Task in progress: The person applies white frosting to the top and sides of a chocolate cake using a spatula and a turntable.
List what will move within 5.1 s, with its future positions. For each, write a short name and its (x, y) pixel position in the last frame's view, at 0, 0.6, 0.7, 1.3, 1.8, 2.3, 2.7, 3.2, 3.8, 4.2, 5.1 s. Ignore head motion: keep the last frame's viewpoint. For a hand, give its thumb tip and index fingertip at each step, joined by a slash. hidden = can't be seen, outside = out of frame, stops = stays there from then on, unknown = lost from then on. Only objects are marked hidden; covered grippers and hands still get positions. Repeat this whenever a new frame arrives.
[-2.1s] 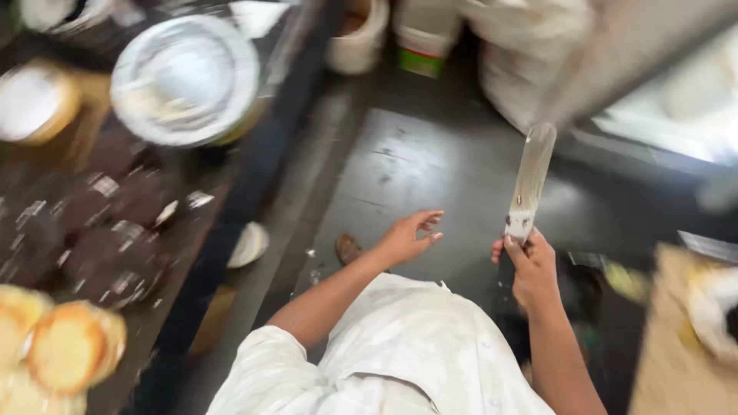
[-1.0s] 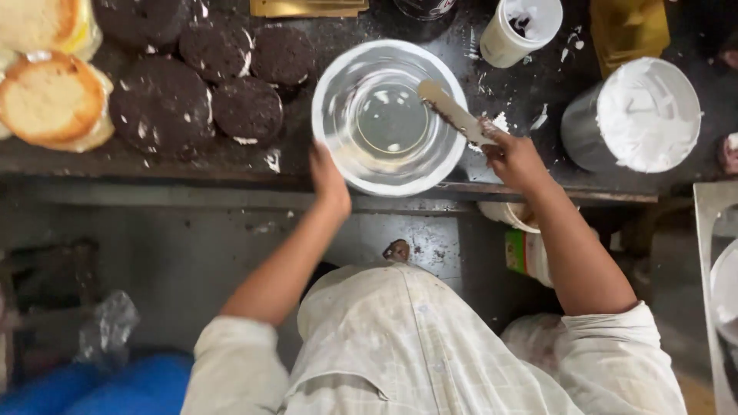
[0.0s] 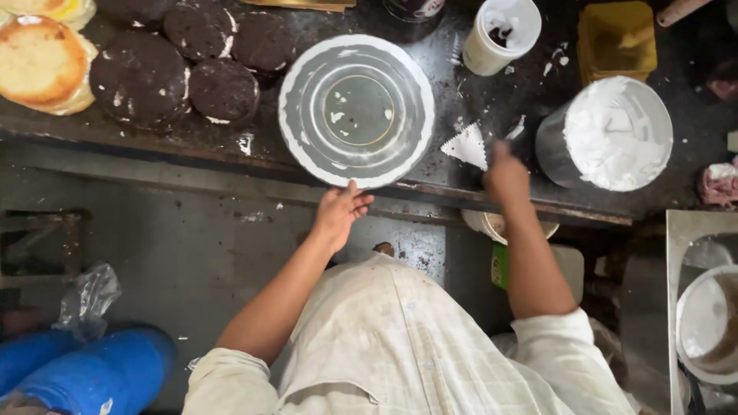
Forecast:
metal icing spatula with black handle: (450, 138) (483, 147) (473, 163) (322, 118) (261, 173) (243, 169) (342, 165) (380, 157) (472, 243) (627, 247) (717, 210)
small round chocolate layer cake: (224, 91) (224, 91) (224, 91) (224, 91) (209, 92) (206, 98) (331, 94) (352, 96) (355, 96) (365, 105) (365, 105)
left hand: (351, 181)/(359, 183) (452, 199)/(441, 210) (432, 212)/(417, 219) (294, 224)/(291, 170) (187, 133)/(197, 98) (171, 144)/(185, 112) (287, 140)/(305, 108) (327, 135)/(351, 110) (358, 132)/(367, 102) (575, 132)/(586, 89) (695, 167)/(730, 131)
right hand: (494, 164)/(496, 154) (505, 137)/(502, 136) (543, 101)/(535, 93) (312, 143)/(320, 132) (259, 176)/(262, 192) (242, 175)/(245, 191) (340, 172)/(339, 188) (379, 164)/(389, 184) (474, 256)/(473, 263) (622, 264)/(634, 240) (696, 231)/(710, 222)

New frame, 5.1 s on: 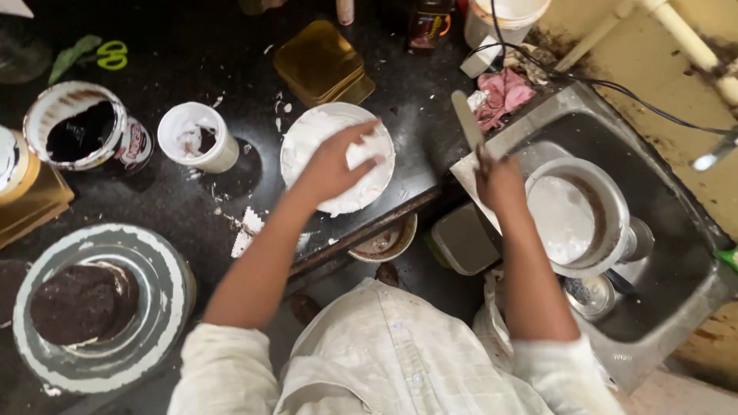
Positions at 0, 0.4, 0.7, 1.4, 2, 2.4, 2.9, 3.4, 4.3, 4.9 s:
metal icing spatula with black handle: (479, 144) (513, 165) (396, 222) (356, 230) (352, 226) (357, 220) (389, 185) (462, 212) (389, 223) (387, 196)
left hand: (379, 163)/(377, 120) (344, 219)/(343, 178) (257, 160)/(274, 120) (283, 188)/(283, 167) (258, 193)/(242, 155) (262, 214)/(248, 188) (263, 184)/(277, 181) (318, 122)/(288, 87) (333, 122)/(337, 119) (340, 127)/(345, 122)
right hand: (478, 171)/(483, 156) (522, 179)/(516, 174) (414, 247)/(398, 244) (373, 249)/(357, 252) (370, 242)/(357, 246) (375, 238)/(360, 237) (408, 212)/(395, 205) (468, 227)/(460, 212) (400, 236)/(394, 219) (393, 201)/(397, 194)

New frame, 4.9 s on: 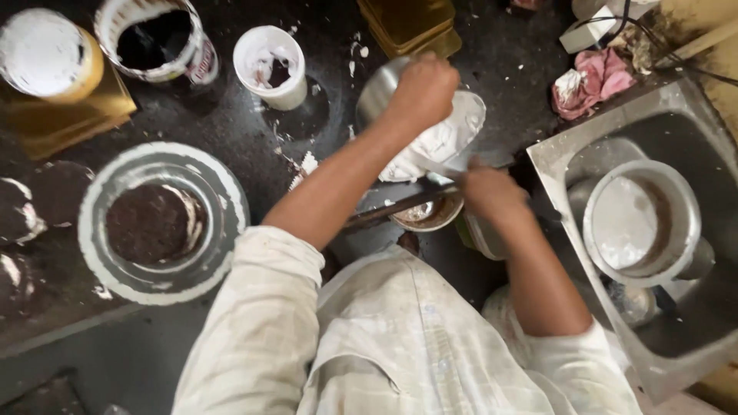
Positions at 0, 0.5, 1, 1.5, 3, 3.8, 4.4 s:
metal icing spatula with black handle: (461, 176) (432, 212) (455, 186) (471, 182) (210, 218) (496, 162) (442, 170)
steel pot of white frosting: (422, 121) (418, 121) (417, 121) (417, 123) (382, 123) (398, 121) (405, 115)
left hand: (434, 94)/(440, 90) (427, 89)/(431, 86) (431, 92)/(437, 90) (427, 91)/(432, 89) (303, 194)/(312, 179) (387, 84)/(398, 70) (416, 94)/(431, 86)
right hand: (468, 184)/(471, 176) (444, 219)/(435, 220) (463, 203)/(462, 186) (475, 189)/(454, 177) (230, 228)/(210, 222) (496, 176)/(494, 172) (448, 175)/(445, 168)

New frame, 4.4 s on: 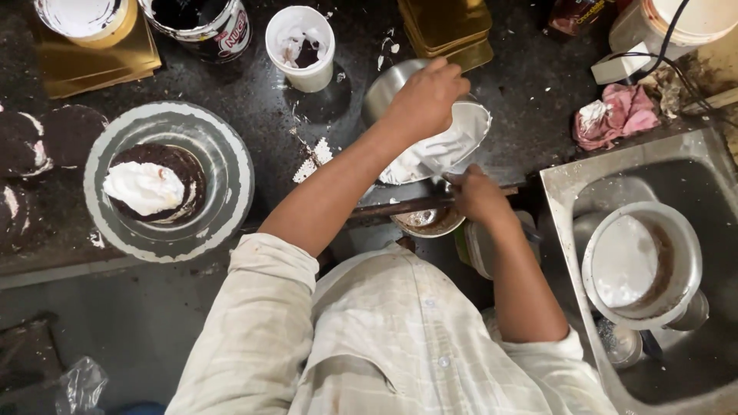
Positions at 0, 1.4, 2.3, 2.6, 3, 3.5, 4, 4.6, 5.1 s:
metal icing spatula with black handle: (455, 184) (192, 200) (239, 196) (229, 187) (203, 206) (223, 180) (226, 166) (224, 188) (224, 195)
round metal cake turntable: (168, 181) (168, 181) (174, 193) (173, 191) (212, 175) (200, 183) (194, 185) (189, 185) (198, 183)
small round chocolate layer cake: (152, 182) (152, 182) (164, 191) (165, 183) (212, 166) (186, 169) (175, 177) (175, 179) (195, 175)
steel pot of white frosting: (428, 123) (387, 130) stops
left hand: (443, 104)/(459, 99) (132, 281)/(117, 280) (176, 231)/(62, 225) (183, 236)/(79, 223) (165, 249)/(174, 253) (125, 238)/(124, 232) (147, 234)/(126, 221) (151, 234)/(141, 223) (182, 262)/(186, 257)
right hand: (460, 189)/(458, 183) (211, 217)/(185, 201) (240, 197)/(237, 189) (239, 213)/(228, 201) (217, 229)/(202, 213) (227, 204)/(226, 198) (240, 188)/(236, 168) (236, 206)/(233, 185) (233, 221)/(227, 210)

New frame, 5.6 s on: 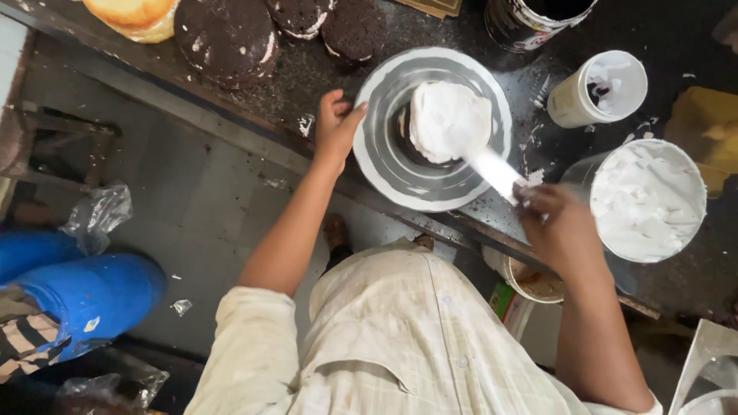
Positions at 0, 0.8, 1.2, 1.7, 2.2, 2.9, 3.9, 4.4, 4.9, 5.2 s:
metal icing spatula with black handle: (517, 190) (515, 181) (505, 186) (502, 181) (486, 181) (700, 208) (651, 229) (477, 165) (432, 129) (412, 112)
small round chocolate layer cake: (445, 122) (439, 115) (446, 123) (444, 121) (444, 121) (444, 113) (444, 113) (442, 122) (451, 128) (449, 138)
steel pot of white frosting: (637, 201) (637, 201) (637, 201) (637, 201) (637, 201) (637, 201) (653, 192) (618, 211) stops
left hand: (363, 106)/(342, 92) (394, 64)/(386, 76) (378, 167)/(368, 164) (346, 138)/(344, 147) (354, 146)/(361, 151) (384, 178)/(360, 159) (589, 225)/(583, 185) (369, 183)/(368, 172) (371, 173)/(380, 168) (385, 180)/(394, 177)
right hand: (525, 202)/(528, 187) (519, 206)/(520, 183) (512, 201)/(512, 183) (508, 200)/(507, 181) (494, 203)/(491, 184) (700, 240)/(709, 220) (656, 223)/(654, 206) (492, 183)/(491, 164) (439, 147)/(429, 131) (427, 142)/(416, 128)

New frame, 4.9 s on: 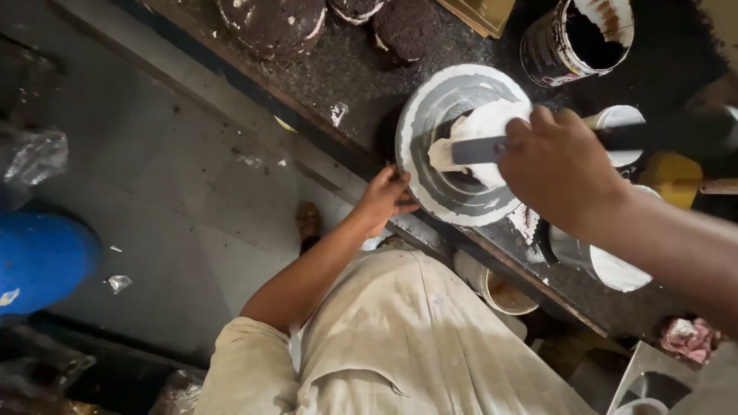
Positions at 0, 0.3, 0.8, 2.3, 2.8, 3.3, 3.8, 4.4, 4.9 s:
metal icing spatula with black handle: (519, 148) (502, 126) (515, 120) (617, 270) (527, 206) (552, 182) (495, 115) (507, 145) (564, 88)
small round chocolate layer cake: (484, 143) (484, 152) (475, 149) (478, 134) (471, 134) (469, 138) (454, 144) (455, 147) (464, 151)
steel pot of white frosting: (609, 244) (609, 244) (609, 244) (644, 235) (624, 230) stops
left hand: (406, 173)/(412, 169) (423, 183)/(427, 181) (427, 195)/(430, 196) (587, 241)/(583, 214) (392, 161)/(381, 147) (396, 176)/(393, 160) (403, 182)/(408, 176) (405, 194)/(410, 191) (394, 188)/(389, 177)
right hand: (526, 167)/(512, 148) (514, 159)/(499, 143) (521, 167)/(499, 153) (618, 254)/(611, 248) (526, 229)/(527, 205) (551, 202)/(537, 180) (474, 151)/(457, 136) (478, 180)/(468, 163) (548, 112)/(540, 111)

